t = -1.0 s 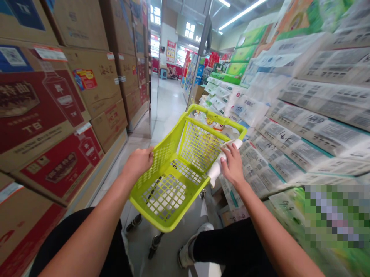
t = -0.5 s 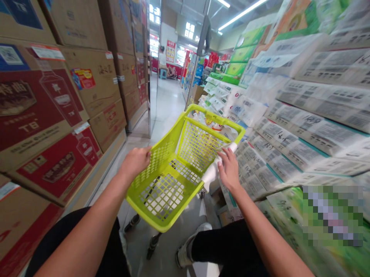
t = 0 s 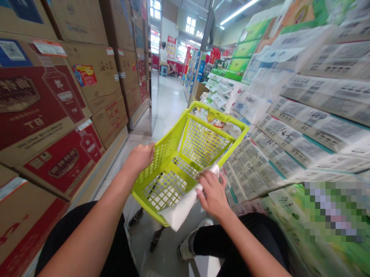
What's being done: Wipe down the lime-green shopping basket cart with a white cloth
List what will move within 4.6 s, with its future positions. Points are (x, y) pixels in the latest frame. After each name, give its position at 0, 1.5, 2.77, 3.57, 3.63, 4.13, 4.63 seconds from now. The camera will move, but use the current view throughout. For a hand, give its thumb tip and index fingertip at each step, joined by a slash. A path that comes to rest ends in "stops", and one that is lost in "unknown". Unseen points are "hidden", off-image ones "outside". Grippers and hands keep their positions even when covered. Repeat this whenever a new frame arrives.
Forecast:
lime-green shopping basket cart: (185, 162) (184, 162) (180, 149) (181, 152) (181, 152) (183, 154) (173, 149)
white cloth: (188, 202) (181, 205) (162, 176) (208, 165) (214, 164) (212, 167) (206, 169)
left hand: (153, 150)/(154, 147) (154, 147)/(156, 144) (152, 158)/(149, 159) unknown
right hand: (197, 189)/(194, 181) (186, 205)/(185, 196) (161, 174)/(171, 165) (219, 160)/(219, 153) (226, 160)/(228, 152) (232, 157)/(231, 155) (211, 172)/(208, 159)

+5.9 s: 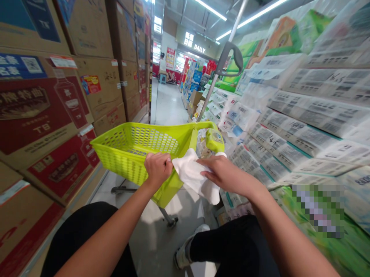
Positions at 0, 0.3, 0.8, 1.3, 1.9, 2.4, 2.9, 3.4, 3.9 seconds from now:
lime-green shopping basket cart: (160, 154) (160, 152) (159, 152) (165, 154) (169, 144) (173, 144) (172, 148) (170, 147) hidden
white cloth: (197, 175) (187, 178) (194, 178) (211, 149) (186, 169) (193, 165) (201, 157) (200, 155) (214, 152)
left hand: (168, 159)/(167, 166) (167, 160)/(166, 167) (160, 158)/(154, 166) (134, 145)/(137, 145) (159, 176)/(146, 179) (162, 160)/(154, 168) (157, 158)/(149, 168) (159, 163)/(154, 172) unknown
right hand: (199, 172)/(197, 168) (190, 169)/(200, 169) (215, 181)/(203, 166) (223, 138)/(221, 139) (174, 165)/(175, 155) (190, 159)/(191, 151) (205, 149)/(205, 152) (192, 144)/(200, 157) (218, 157)/(215, 159)

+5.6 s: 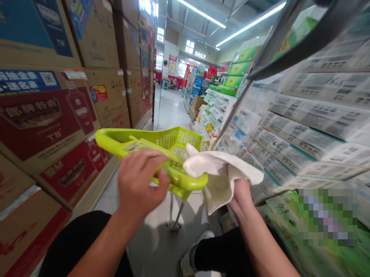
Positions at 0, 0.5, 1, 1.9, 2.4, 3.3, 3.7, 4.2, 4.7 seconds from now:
lime-green shopping basket cart: (165, 154) (173, 157) (182, 155) (182, 161) (182, 159) (188, 160) (183, 162) (187, 158) (178, 162)
white cloth: (221, 173) (240, 182) (176, 177) (190, 182) (175, 177) (191, 176) (215, 178) (193, 176) (217, 175)
left hand: (162, 170)/(167, 162) (164, 172)/(160, 181) (150, 166)/(148, 173) (142, 154)/(139, 163) (142, 153)/(139, 160) (153, 155)/(150, 162) (142, 150)/(142, 155) (151, 153)/(149, 160) (133, 148)/(133, 154)
right hand: (229, 164)/(220, 160) (248, 170)/(241, 170) (171, 180)/(172, 168) (186, 188)/(185, 170) (188, 185)/(178, 175) (181, 183)/(186, 166) (217, 178)/(216, 170) (181, 181)/(187, 161) (215, 171)/(215, 171)

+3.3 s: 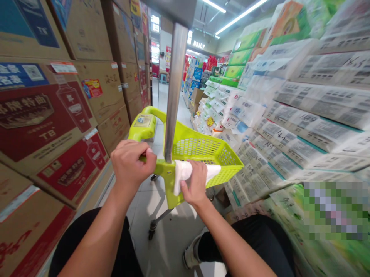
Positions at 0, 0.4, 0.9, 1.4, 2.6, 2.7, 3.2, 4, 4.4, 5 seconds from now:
lime-green shopping basket cart: (188, 156) (183, 159) (187, 153) (177, 158) (184, 158) (181, 155) (188, 157) stops
white cloth: (192, 172) (217, 174) (194, 172) (219, 170) (193, 174) (197, 175) (192, 176) (191, 174) (188, 176) (213, 174)
left hand: (149, 152)/(147, 160) (137, 147)/(138, 153) (147, 149)/(146, 157) (127, 146)/(129, 152) (138, 152)/(136, 162) (136, 150)/(134, 160) (144, 153)/(142, 164) (144, 154)/(143, 165) (145, 156)/(144, 167) (134, 155)/(135, 165)
right hand: (182, 181)/(187, 162) (220, 173)/(218, 165) (182, 178)/(187, 157) (218, 166)/(217, 166) (182, 161)/(181, 169) (192, 164)/(191, 170) (182, 164)/(179, 171) (187, 165)/(185, 172) (179, 164)/(178, 169) (206, 165)/(204, 171)

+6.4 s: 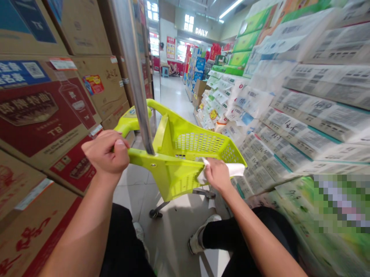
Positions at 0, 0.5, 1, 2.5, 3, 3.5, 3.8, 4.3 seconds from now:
lime-green shopping basket cart: (182, 152) (191, 148) (184, 152) (172, 147) (174, 148) (180, 150) (182, 149) (184, 151)
white cloth: (217, 171) (205, 166) (236, 170) (184, 186) (183, 191) (185, 197) (189, 196) (182, 199)
left hand: (124, 141)/(128, 151) (146, 144)/(147, 153) (126, 140)/(132, 148) unknown
right hand: (207, 164)/(206, 166) (198, 158)/(192, 158) (232, 162)/(231, 169) (182, 193)/(180, 184) (183, 193)/(184, 192) (169, 201)/(177, 199) (175, 201)/(185, 197) (164, 203)/(173, 200)

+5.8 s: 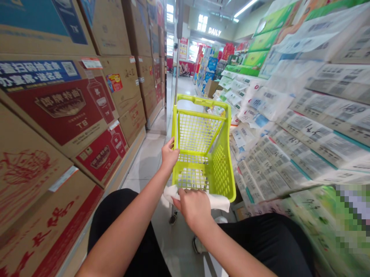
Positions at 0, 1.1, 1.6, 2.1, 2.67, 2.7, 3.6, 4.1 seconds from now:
lime-green shopping basket cart: (201, 150) (194, 145) (196, 144) (199, 147) (198, 148) (198, 148) (195, 146) (196, 149)
white cloth: (195, 200) (200, 193) (197, 196) (194, 200) (200, 202) (200, 202) (198, 205) (216, 197)
left hand: (179, 151)/(175, 136) (173, 148)/(168, 134) (177, 151)/(172, 137) (175, 150)/(171, 136) (174, 152)/(171, 137) (174, 151)/(171, 137) (175, 151)/(170, 136) (173, 153)/(168, 138)
right hand: (175, 200)/(183, 198) (193, 193)/(198, 195) (179, 194)/(186, 197) (179, 198)/(187, 197) (187, 203)/(194, 201) (185, 203)/(192, 200) (214, 188)/(214, 180) (233, 166)/(240, 177)

